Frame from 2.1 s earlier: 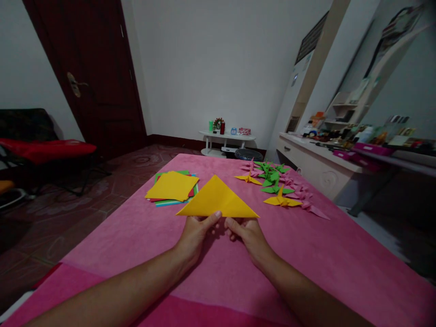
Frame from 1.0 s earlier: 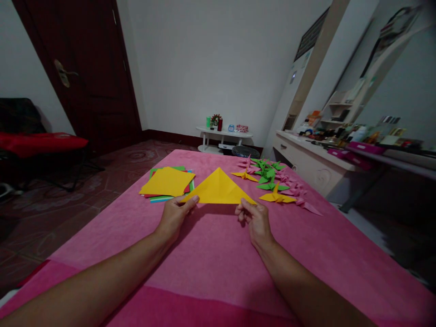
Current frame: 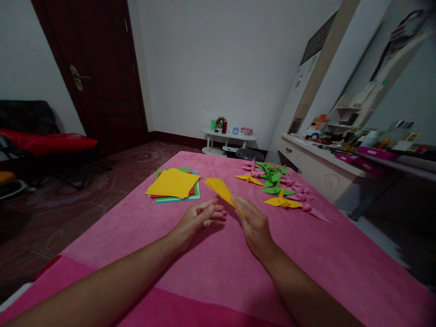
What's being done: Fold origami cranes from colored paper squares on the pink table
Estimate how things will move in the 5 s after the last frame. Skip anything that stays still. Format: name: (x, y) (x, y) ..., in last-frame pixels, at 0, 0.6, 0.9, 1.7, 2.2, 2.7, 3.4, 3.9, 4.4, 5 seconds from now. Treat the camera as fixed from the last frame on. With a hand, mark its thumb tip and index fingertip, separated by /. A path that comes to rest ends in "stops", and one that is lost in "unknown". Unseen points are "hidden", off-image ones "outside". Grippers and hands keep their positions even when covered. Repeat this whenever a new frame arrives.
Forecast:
yellow origami paper sheet: (220, 189) (217, 216) (216, 225) (216, 215) (221, 204) (225, 202) (223, 202) (222, 206) (220, 218) (225, 231)
left hand: (214, 205)/(221, 205) (223, 223)/(227, 215) (215, 209)/(217, 213) (200, 195)/(206, 206) (206, 198)/(215, 207) (206, 201)/(216, 209) (206, 200)/(216, 209) (214, 216)/(214, 211) (208, 208)/(207, 205) (209, 207)/(204, 192)
right hand: (239, 212)/(231, 202) (229, 216)/(229, 219) (224, 226)/(228, 226) (248, 204)/(246, 211) (254, 202)/(252, 205) (255, 202)/(255, 205) (258, 201)/(255, 206) (255, 200)/(247, 203) (231, 215)/(235, 202) (239, 229)/(233, 217)

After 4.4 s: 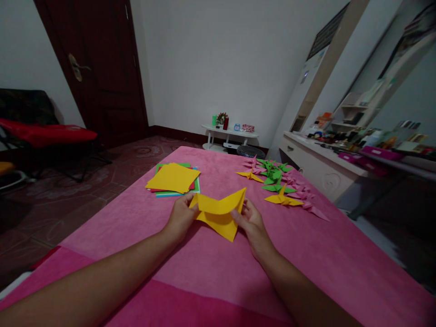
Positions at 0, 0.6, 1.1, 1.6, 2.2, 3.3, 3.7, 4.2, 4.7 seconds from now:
yellow origami paper sheet: (221, 213) (225, 226) (234, 231) (234, 229) (240, 226) (233, 211) (227, 209) stops
left hand: (209, 203)/(208, 200) (210, 202)/(205, 187) (207, 238)/(228, 233) (213, 252)/(228, 230) (214, 234)/(218, 234) (230, 244)/(240, 226) (227, 247)/(234, 221) (220, 236)/(213, 205) (233, 256)/(230, 214)
right hand: (232, 210)/(236, 198) (240, 224)/(234, 213) (249, 225)/(243, 204) (255, 225)/(242, 225) (258, 207)/(249, 201) (245, 215)/(238, 198) (228, 228)/(227, 209) (236, 225)/(244, 205) (224, 233)/(227, 208)

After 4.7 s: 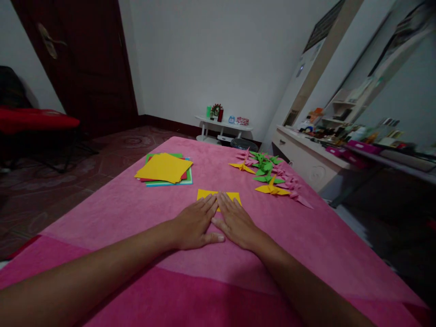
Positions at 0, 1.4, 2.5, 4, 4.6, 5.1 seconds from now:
yellow origami paper sheet: (219, 198) (222, 181) (220, 198) (217, 186) (217, 203) (230, 219)
left hand: (222, 238)/(221, 201) (215, 194)/(213, 195) (202, 192)/(200, 180) (192, 178)/(196, 174) (199, 186)/(206, 179) (196, 176)/(208, 182)
right hand: (214, 218)/(218, 196) (229, 196)/(235, 181) (236, 201)/(235, 191) (236, 200)/(231, 198) (243, 195)/(239, 194) (248, 195)/(239, 189)

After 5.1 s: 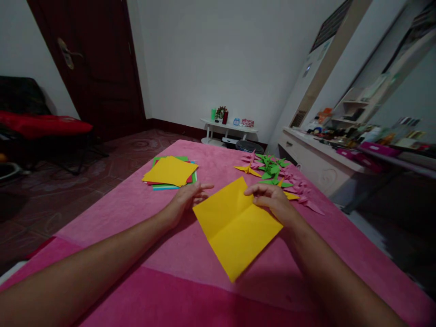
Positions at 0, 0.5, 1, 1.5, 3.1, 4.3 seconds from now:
yellow origami paper sheet: (236, 225) (221, 220) (220, 217) (224, 215) (224, 207) (216, 204)
left hand: (201, 181)/(213, 187) (215, 210)/(212, 194) (207, 204)/(202, 185) (206, 242)/(221, 226) (217, 212)/(225, 210) (226, 238)/(229, 212)
right hand: (254, 201)/(245, 195) (244, 206)/(228, 206) (239, 218)/(230, 216) (238, 224)/(233, 219) (233, 206)/(232, 192) (226, 228)/(233, 203)

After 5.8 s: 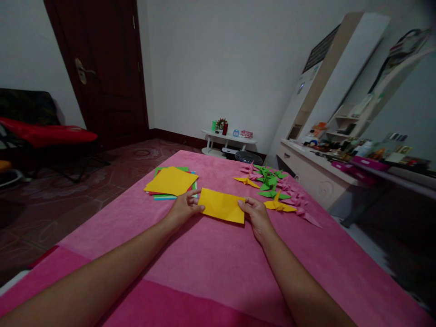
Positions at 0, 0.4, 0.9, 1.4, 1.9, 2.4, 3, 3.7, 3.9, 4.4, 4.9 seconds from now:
yellow origami paper sheet: (222, 206) (222, 207) (223, 215) (226, 228) (230, 202) (233, 197) (230, 198) (229, 198) (228, 198) (217, 215) (219, 215)
left hand: (208, 207)/(202, 190) (209, 207)/(207, 195) (210, 219)/(211, 214) (214, 221)/(211, 226) (205, 208)/(212, 207) (209, 210)/(215, 206) (208, 209)/(215, 205) (207, 205)/(212, 203) (207, 204)/(210, 199) (201, 204)/(205, 198) (216, 195)/(227, 195)
right hand: (239, 201)/(239, 202) (239, 210)/(237, 198) (248, 199)/(239, 202) (236, 212)/(234, 202) (245, 197)/(245, 191) (251, 193)/(251, 188) (249, 195)/(249, 191) (247, 197)/(246, 195) (245, 199)/(244, 199) (245, 195)/(239, 196) (234, 216)/(236, 217)

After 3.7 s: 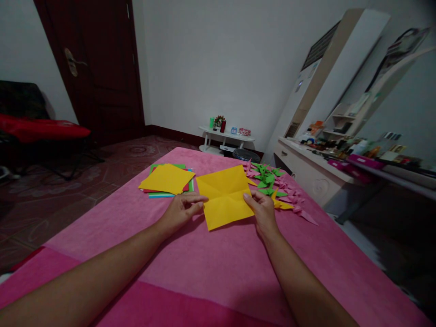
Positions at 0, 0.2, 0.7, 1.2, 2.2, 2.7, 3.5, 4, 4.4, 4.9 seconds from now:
yellow origami paper sheet: (225, 196) (224, 196) (213, 214) (215, 214) (212, 226) (210, 223) (214, 217) (215, 208) (216, 223) (229, 233)
left hand: (204, 203)/(209, 201) (203, 202)/(207, 197) (197, 202)/(202, 196) (212, 193)/(223, 193) (215, 271)/(221, 270) (207, 289)/(213, 286) (212, 276)/(217, 269) (220, 249)/(222, 245) (209, 257)/(208, 256) (204, 255)/(208, 253)
right hand: (244, 195)/(243, 193) (242, 197)/(241, 197) (243, 193)/(236, 194) (231, 215)/(232, 215) (234, 226)/(229, 224) (238, 216)/(236, 200) (241, 218)/(246, 196) (240, 221)/(238, 211) (245, 216)/(244, 204) (242, 227)/(244, 208)

